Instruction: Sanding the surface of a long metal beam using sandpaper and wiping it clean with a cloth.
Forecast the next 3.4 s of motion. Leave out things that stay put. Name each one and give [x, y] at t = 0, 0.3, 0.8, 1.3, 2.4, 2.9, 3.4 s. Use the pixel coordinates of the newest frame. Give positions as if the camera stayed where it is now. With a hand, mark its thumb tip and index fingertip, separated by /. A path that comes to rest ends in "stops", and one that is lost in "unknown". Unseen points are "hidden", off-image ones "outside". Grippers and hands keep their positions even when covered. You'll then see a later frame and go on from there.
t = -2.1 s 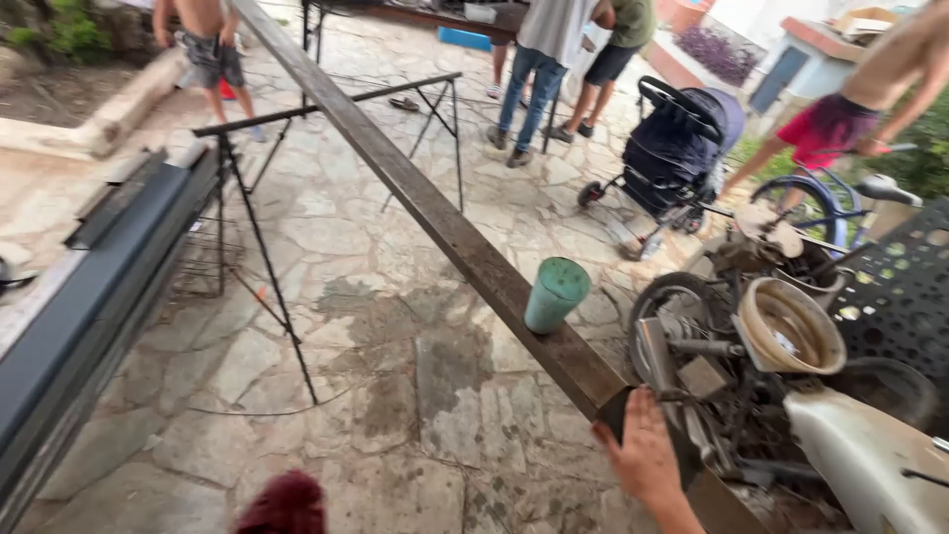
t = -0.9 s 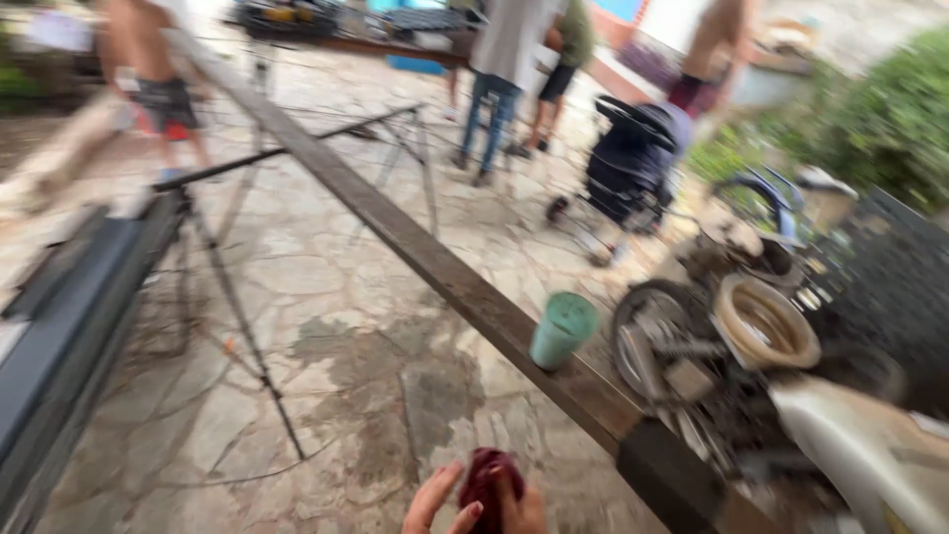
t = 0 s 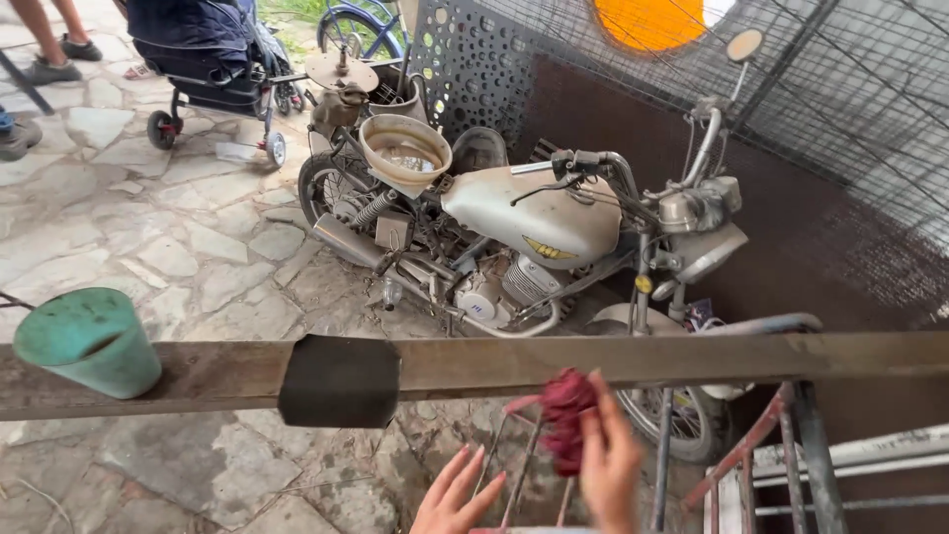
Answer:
maroon cloth: [565, 420] [617, 362] [580, 347] [291, 363] [423, 448] [369, 486] outside
black sandpaper sheet: [340, 381] [340, 381] [327, 368] [177, 483] [261, 333] [316, 374] [337, 359]
left hand: [509, 525]/[506, 476] [429, 462]/[402, 406] [340, 409]/[348, 368] [142, 518]/[139, 514] [286, 390]/[290, 349] [355, 419]/[333, 388] outside
right hand: [589, 414]/[599, 378] [642, 320]/[656, 303] [575, 337]/[597, 317] [240, 397]/[315, 318] [413, 440]/[410, 426] unknown

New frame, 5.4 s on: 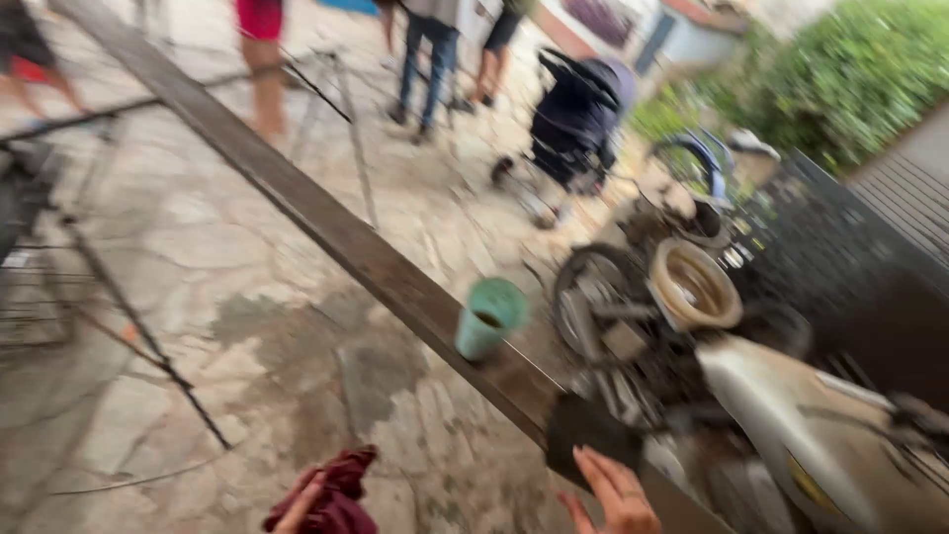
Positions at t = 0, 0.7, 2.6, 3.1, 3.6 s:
maroon cloth: [332, 497] [370, 500] hidden hidden [291, 444]
black sandpaper sheet: [592, 445] [594, 427] [500, 280] [496, 286] [496, 299]
left hand: [315, 494]/[341, 482] [360, 471]/[357, 465] unknown
right hand: [566, 490]/[574, 454] [579, 451]/[589, 424] [505, 286]/[519, 283] [490, 301]/[499, 300] [514, 314]/[511, 315]

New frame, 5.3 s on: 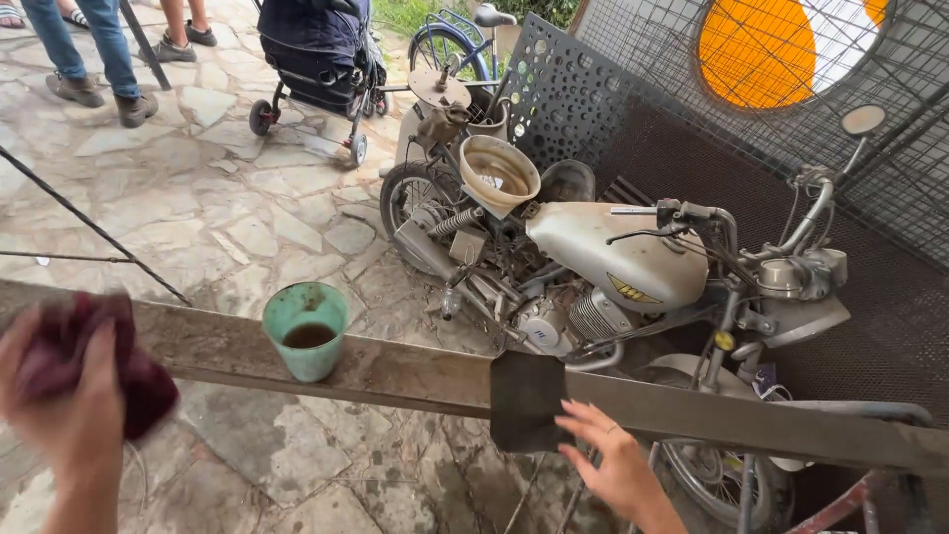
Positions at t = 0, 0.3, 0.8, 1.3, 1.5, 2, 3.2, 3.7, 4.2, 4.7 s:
maroon cloth: [92, 360] [166, 321] [169, 322] [169, 322] [173, 321] [171, 323] stops
black sandpaper sheet: [528, 400] [508, 395] [508, 374] [483, 389] [565, 411] [584, 397] [475, 401] [448, 368] [426, 403] [445, 362]
left hand: [107, 322]/[71, 314] [206, 293]/[187, 263] [215, 292]/[190, 272] [208, 295]/[192, 269] [212, 289]/[195, 268] [214, 292]/[195, 269] [198, 307]/[190, 272] stops
right hand: [563, 443]/[555, 419] [474, 361]/[508, 334] [476, 347]/[511, 323] [461, 362]/[491, 330] [524, 373]/[557, 350] [542, 357]/[585, 343] [425, 377]/[466, 339] [404, 371]/[446, 330] [377, 406]/[411, 343] [394, 364]/[437, 320]

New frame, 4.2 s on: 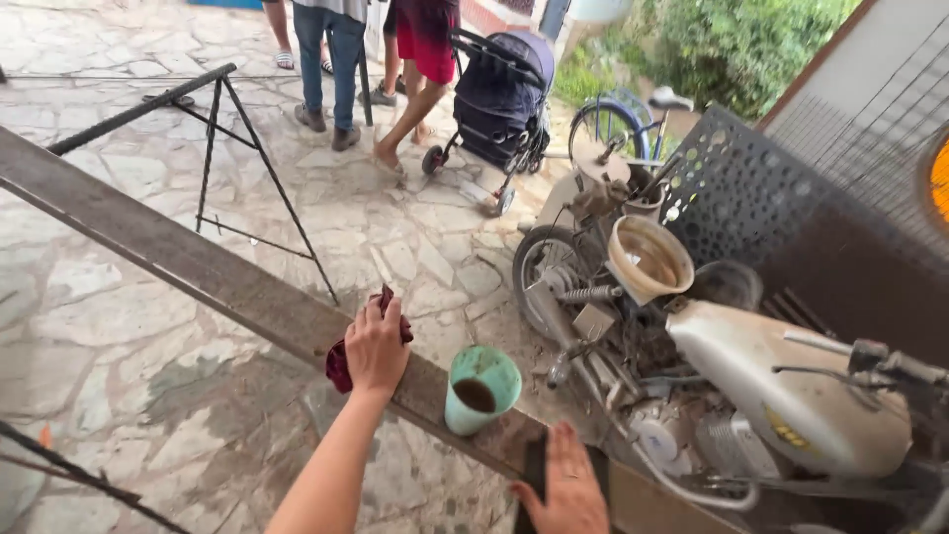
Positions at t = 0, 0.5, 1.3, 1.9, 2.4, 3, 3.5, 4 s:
black sandpaper sheet: [562, 485] [588, 448] [558, 466] outside [718, 528] [644, 498] [631, 524] [625, 507]
right hand: [517, 471]/[561, 418] [540, 433]/[588, 401] [513, 442]/[565, 400] [617, 483]/[677, 468] [665, 478]/[719, 470] [612, 473]/[666, 449] [576, 495]/[634, 456] [570, 475]/[621, 440]

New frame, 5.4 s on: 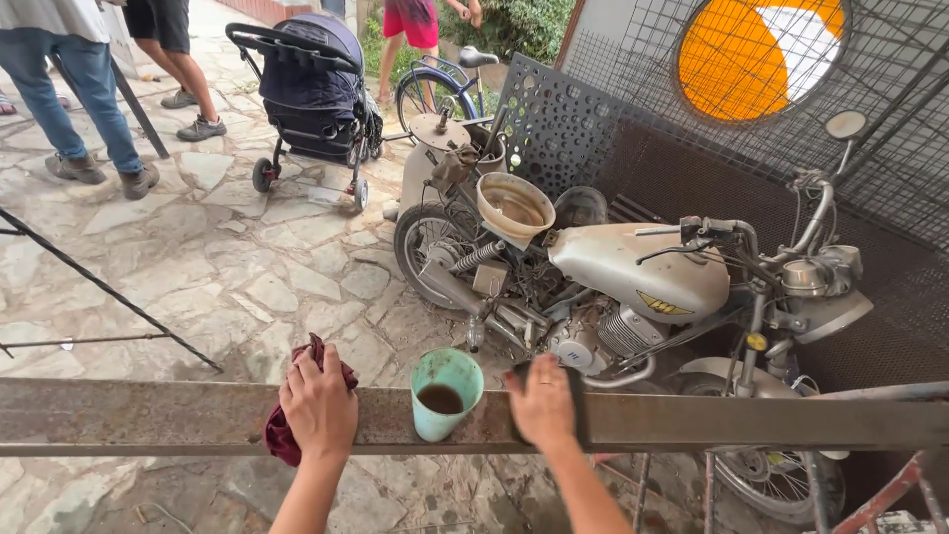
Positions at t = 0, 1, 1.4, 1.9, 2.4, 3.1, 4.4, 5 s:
black sandpaper sheet: [549, 403] [577, 407] [590, 416] [582, 403] [546, 423] [627, 413] [638, 408] [605, 430]
right hand: [507, 376]/[542, 356] [531, 383]/[557, 357] [533, 392]/[566, 363] [531, 386]/[571, 358] [501, 425]/[533, 375] [570, 395]/[611, 365] [585, 385]/[621, 359] [550, 427]/[580, 381]

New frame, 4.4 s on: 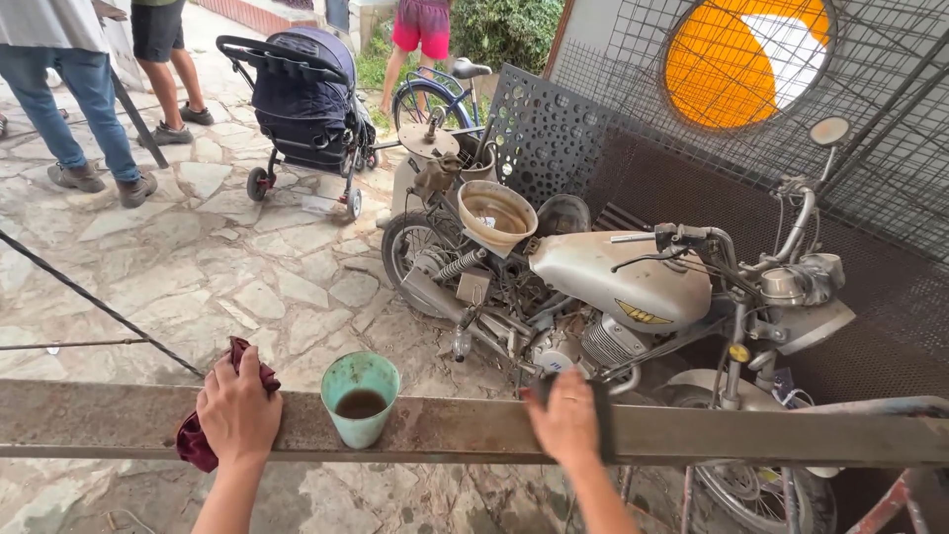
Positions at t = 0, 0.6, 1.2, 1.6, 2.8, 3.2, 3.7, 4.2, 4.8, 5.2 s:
black sandpaper sheet: [574, 418] [535, 440] [560, 418] [527, 418] [609, 426] [629, 446] [615, 440] [571, 426] [521, 452] [516, 415]
right hand: [518, 394]/[562, 367] [475, 436]/[516, 389] [506, 387]/[551, 368] [471, 406]/[512, 372] [559, 397]/[607, 382] [570, 418]/[624, 395] [557, 415]/[605, 394] [509, 399]/[558, 379] [466, 451]/[493, 396] [469, 402]/[511, 374]

